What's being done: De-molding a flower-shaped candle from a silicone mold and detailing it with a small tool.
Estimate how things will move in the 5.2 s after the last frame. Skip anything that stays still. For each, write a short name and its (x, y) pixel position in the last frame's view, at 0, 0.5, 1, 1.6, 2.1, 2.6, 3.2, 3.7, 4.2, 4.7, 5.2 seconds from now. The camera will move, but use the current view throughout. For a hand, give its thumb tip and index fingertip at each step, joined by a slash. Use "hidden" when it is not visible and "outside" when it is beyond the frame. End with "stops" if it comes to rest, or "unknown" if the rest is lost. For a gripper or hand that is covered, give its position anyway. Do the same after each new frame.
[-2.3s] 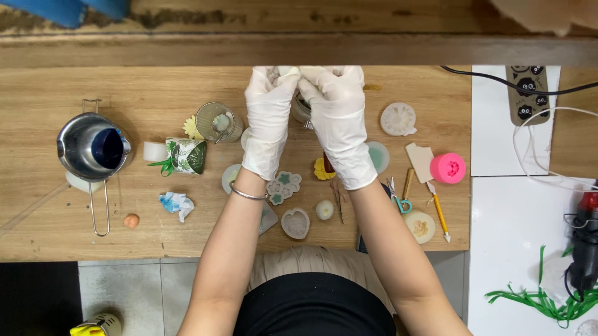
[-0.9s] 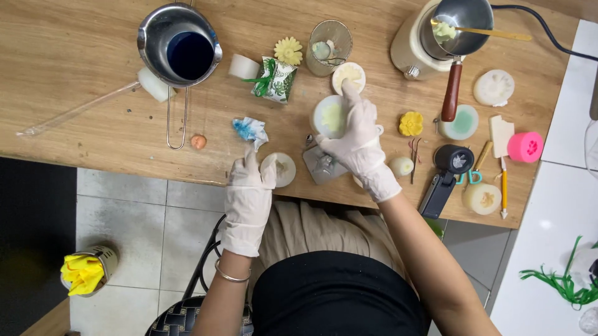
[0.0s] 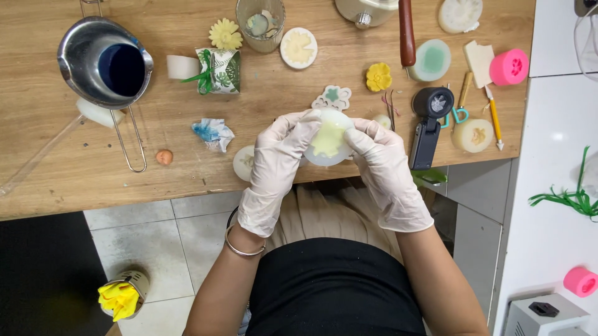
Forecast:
large round translucent silicone mold: (327, 137) (335, 134) (338, 134) (341, 137) (342, 149) (345, 150) (346, 150) (335, 147) (333, 139) (338, 137) (343, 128)
pale green flower candle: (327, 138) (335, 134) (338, 135) (340, 137) (342, 148) (345, 148) (346, 149) (335, 148) (333, 138) (337, 136) (342, 128)
left hand: (315, 123)/(317, 116) (318, 121)/(322, 114) (319, 120)/(325, 116) (317, 115)/(328, 120) (332, 132)/(333, 129) (333, 133)/(335, 129) (336, 132)/(337, 130) (308, 105)/(325, 127) (320, 124)/(323, 110) (318, 121)/(326, 106) (324, 118)/(331, 118)
right hand: (353, 131)/(344, 124) (362, 125)/(348, 117) (367, 126)/(353, 121) (370, 126)/(360, 123) (349, 124)/(339, 115) (353, 118)/(341, 115) (362, 110)/(349, 122) (339, 124)/(339, 127) (347, 115)/(343, 120) (356, 112)/(346, 123) (375, 110)/(360, 117)

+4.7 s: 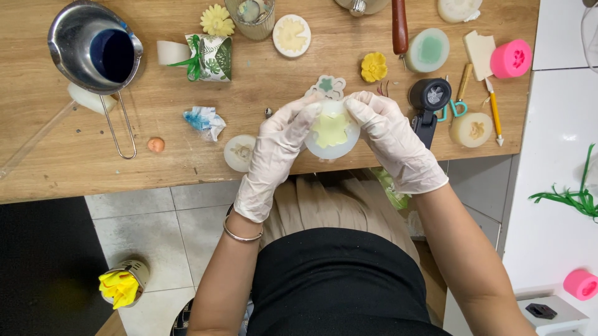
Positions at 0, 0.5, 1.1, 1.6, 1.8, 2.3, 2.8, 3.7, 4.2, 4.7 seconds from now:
large round translucent silicone mold: (332, 130) (338, 120) (337, 120) (331, 109) (331, 111) (331, 112) (342, 125) (346, 135) (336, 129) (329, 129)
pale green flower candle: (331, 129) (337, 120) (337, 119) (329, 110) (329, 112) (329, 113) (347, 126) (351, 138) (336, 131) (328, 132)
left hand: (311, 112)/(320, 98) (317, 109)/(326, 110) (305, 106)/(319, 108) (302, 104)/(312, 102) (301, 105)/(312, 106) (299, 104)/(315, 106) (341, 143)/(328, 109) (332, 161)/(328, 118) (321, 109)/(322, 102) (305, 99)/(321, 106)
right hand: (351, 104)/(341, 115) (371, 102)/(355, 109) (373, 103)/(356, 105) (335, 128)/(333, 109) (332, 139)/(336, 111) (328, 142)/(336, 112) (373, 100)/(364, 74) (352, 105)/(349, 111) (346, 105)/(339, 107) (350, 114)/(340, 115)

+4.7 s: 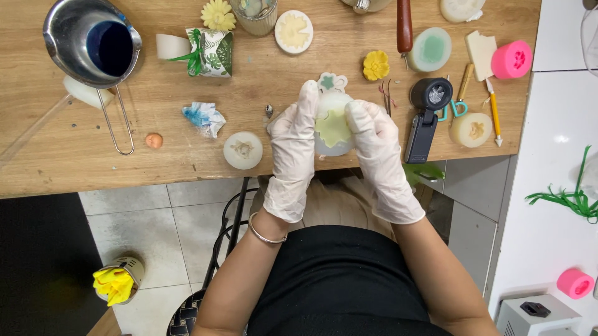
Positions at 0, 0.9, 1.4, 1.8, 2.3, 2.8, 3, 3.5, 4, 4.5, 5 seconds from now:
large round translucent silicone mold: (334, 124) (339, 121) (350, 135) (352, 133) (351, 133) (356, 137) (357, 137) (347, 121) (337, 134) (334, 137) (331, 137)
pale green flower candle: (333, 128) (339, 127) (352, 133) (355, 130) (354, 131) (362, 143) (363, 143) (349, 129) (339, 135) (337, 137) (337, 142)
left hand: (310, 93)/(326, 101) (311, 95)/(323, 99) (346, 110)/(340, 119) (347, 103)/(346, 118) (344, 103)/(345, 117) (350, 115)/(348, 111) (350, 117)/(348, 109) (370, 137)/(351, 104) (359, 151)/(329, 121) (355, 152)/(323, 121) (348, 156)/(323, 123)
right hand: (355, 109)/(344, 111) (368, 104)/(354, 107) (377, 106)/(362, 119) (385, 104)/(369, 114) (387, 108)/(367, 117) (401, 115)/(371, 111) (403, 114)/(375, 112) (383, 105)/(370, 109) (351, 133)/(344, 114) (351, 140)/(344, 119) (351, 143)/(342, 115)

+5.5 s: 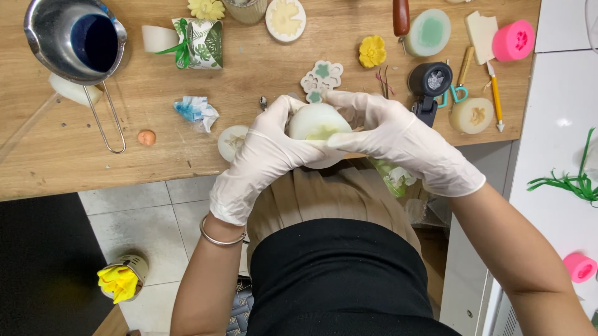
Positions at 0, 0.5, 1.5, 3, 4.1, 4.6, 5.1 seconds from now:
large round translucent silicone mold: (320, 133) (323, 143) (330, 144) (337, 162) (337, 121) (314, 90) (324, 70)
pale green flower candle: (322, 133) (326, 144) (333, 146) (338, 165) (335, 126) (311, 91) (311, 72)
left hand: (335, 147)/(311, 118) (333, 161)/(327, 129) (335, 159)/(330, 134) (324, 190)/(335, 149) (306, 127)/(319, 90) (290, 86)/(303, 62) (297, 57)/(305, 48)
right hand: (333, 141)/(330, 97) (342, 150)/(325, 124) (354, 141)/(324, 123) (342, 144)/(333, 145) (348, 108)/(340, 107) (331, 88)/(327, 89) (335, 65)/(324, 57)

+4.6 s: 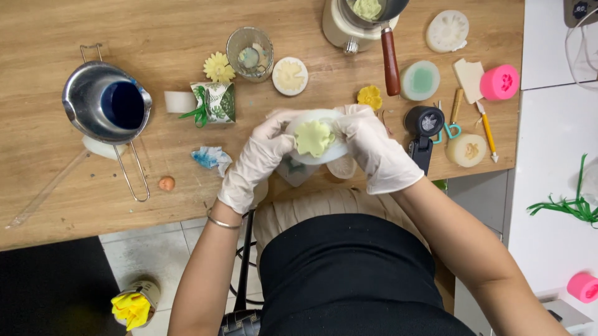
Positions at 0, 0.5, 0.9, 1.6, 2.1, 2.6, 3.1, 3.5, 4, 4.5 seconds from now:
large round translucent silicone mold: (316, 136) (324, 121) (324, 106) (303, 110) (313, 97) (310, 80) (315, 98) (303, 83) (251, 78) (233, 104)
pale green flower candle: (313, 137) (313, 123) (311, 109) (293, 111) (312, 113) (326, 102) (347, 113) (325, 100) (299, 114) (333, 103)
left hand: (294, 137)/(306, 115) (300, 111)/(307, 102) (308, 105)/(315, 95) (313, 116)/(313, 99) (307, 116)/(297, 97) (279, 81)/(299, 68) (290, 100)/(297, 83) (279, 83)/(280, 66) (263, 90)/(230, 57) (222, 101)/(213, 89)
right hand: (331, 133)/(327, 133) (334, 116)/(324, 109) (332, 102)/(322, 94) (307, 102)/(299, 99) (317, 101)/(317, 90) (320, 94)/(320, 67) (341, 85)/(334, 82) (329, 75)/(319, 72) (285, 83)/(264, 69) (328, 107)/(304, 74)

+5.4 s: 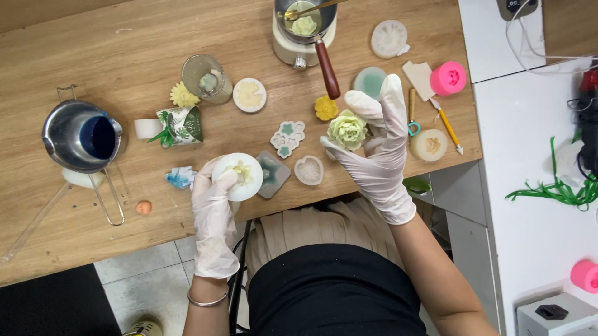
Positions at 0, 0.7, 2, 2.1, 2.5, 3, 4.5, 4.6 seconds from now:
large round translucent silicone mold: (237, 176) (298, 190) (217, 195) (211, 199) (228, 165) (293, 95) (307, 0) (300, 1)
pale green flower candle: (347, 130) (388, 96) (348, 48) (342, 33) (311, 39) stops
left hand: (234, 177)/(225, 158) (295, 191)/(281, 176) (212, 199)/(212, 182) (207, 200)/(210, 181) (217, 161)/(221, 154) (278, 79)/(285, 86) (318, 11)/outside (312, 3)/outside
right hand: (324, 146)/(375, 87) (386, 113)/(394, 56) (349, 63)/(354, 23) (342, 52)/(343, 11) (304, 30)/outside (302, 105)/(305, 87) (316, 3)/outside (313, 4)/outside

